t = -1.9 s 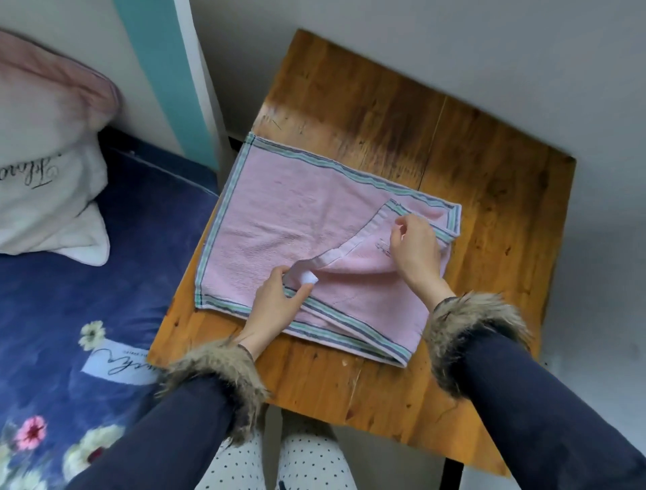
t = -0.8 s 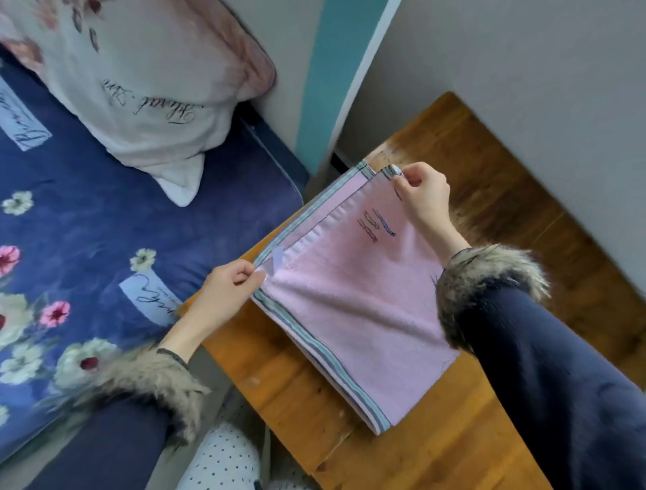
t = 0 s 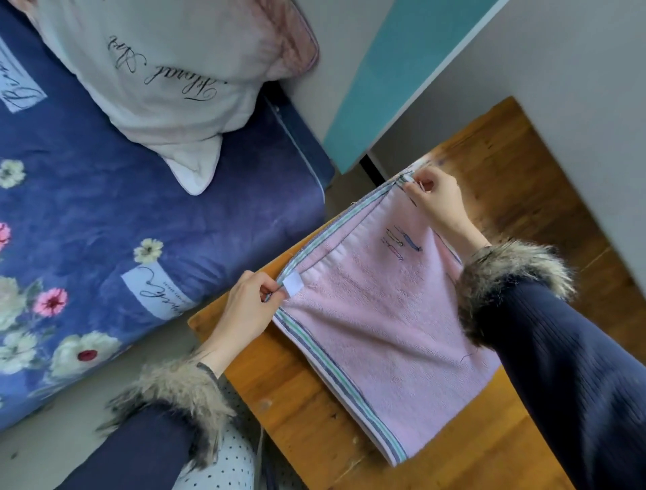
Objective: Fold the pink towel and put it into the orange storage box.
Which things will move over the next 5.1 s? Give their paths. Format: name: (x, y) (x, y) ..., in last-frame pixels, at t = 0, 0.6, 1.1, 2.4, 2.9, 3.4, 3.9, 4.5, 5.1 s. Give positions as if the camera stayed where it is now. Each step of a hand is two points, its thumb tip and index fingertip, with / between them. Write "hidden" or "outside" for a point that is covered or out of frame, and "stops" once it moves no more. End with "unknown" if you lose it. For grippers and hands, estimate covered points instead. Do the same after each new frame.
pink towel with striped edges: (386, 313) (489, 345) outside outside outside (458, 454) (476, 425) (447, 385) (447, 384)
left hand: (283, 287)/(280, 289) (375, 231)/(383, 242) outside outside outside (347, 385)/(359, 405) (441, 326)/(439, 329) (442, 282)/(440, 283) (418, 312)/(398, 309)
right hand: (409, 183)/(409, 186) outside outside outside outside outside outside/(561, 483) (539, 427)/(531, 425) (520, 452)/(509, 455)

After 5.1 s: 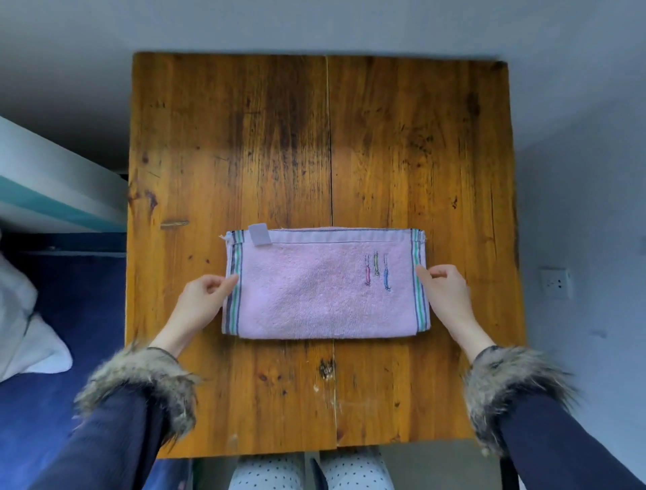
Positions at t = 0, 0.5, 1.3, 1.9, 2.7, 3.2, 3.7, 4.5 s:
pink towel with striped edges: (326, 284) (328, 285) (328, 285) (328, 285) (332, 285) (331, 290) (373, 285) (377, 287)
left hand: (239, 273)/(235, 283) (236, 309)/(241, 318) (308, 301)/(314, 272) (258, 275)/(262, 248) (239, 285)/(230, 288) (247, 286)/(248, 276) (400, 285)/(398, 277) (423, 292)/(423, 273)
right hand: (418, 264)/(424, 270) (418, 305)/(420, 319) (340, 288)/(343, 259) (373, 274)/(381, 243) (320, 288)/(327, 254) (319, 288)/(328, 256) (426, 310)/(414, 297) (434, 306)/(423, 302)

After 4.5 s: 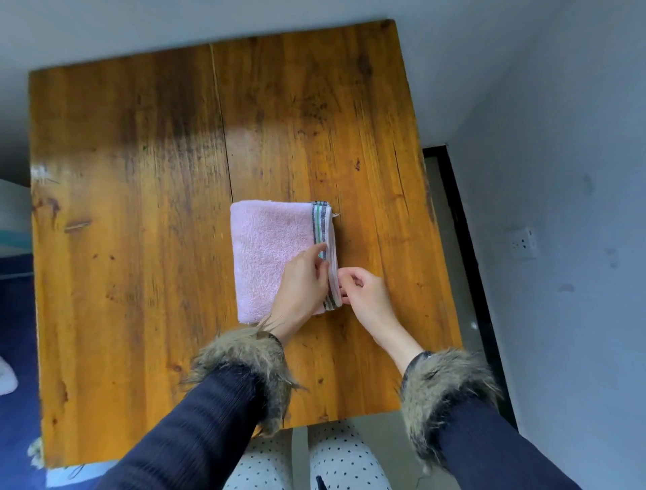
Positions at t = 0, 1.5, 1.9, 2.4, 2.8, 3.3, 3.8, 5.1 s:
pink towel with striped edges: (283, 261) (288, 260) (288, 260) (281, 274) (140, 377) outside outside outside
left hand: (322, 257)/(326, 239) (277, 255)/(278, 225) (223, 252)/(218, 246) (242, 272)/(241, 274) (62, 418)/(84, 409) outside outside outside
right hand: (340, 271)/(332, 269) (299, 255)/(302, 223) (325, 243)/(344, 235) (306, 258)/(308, 261) (142, 338)/(168, 327) outside outside outside

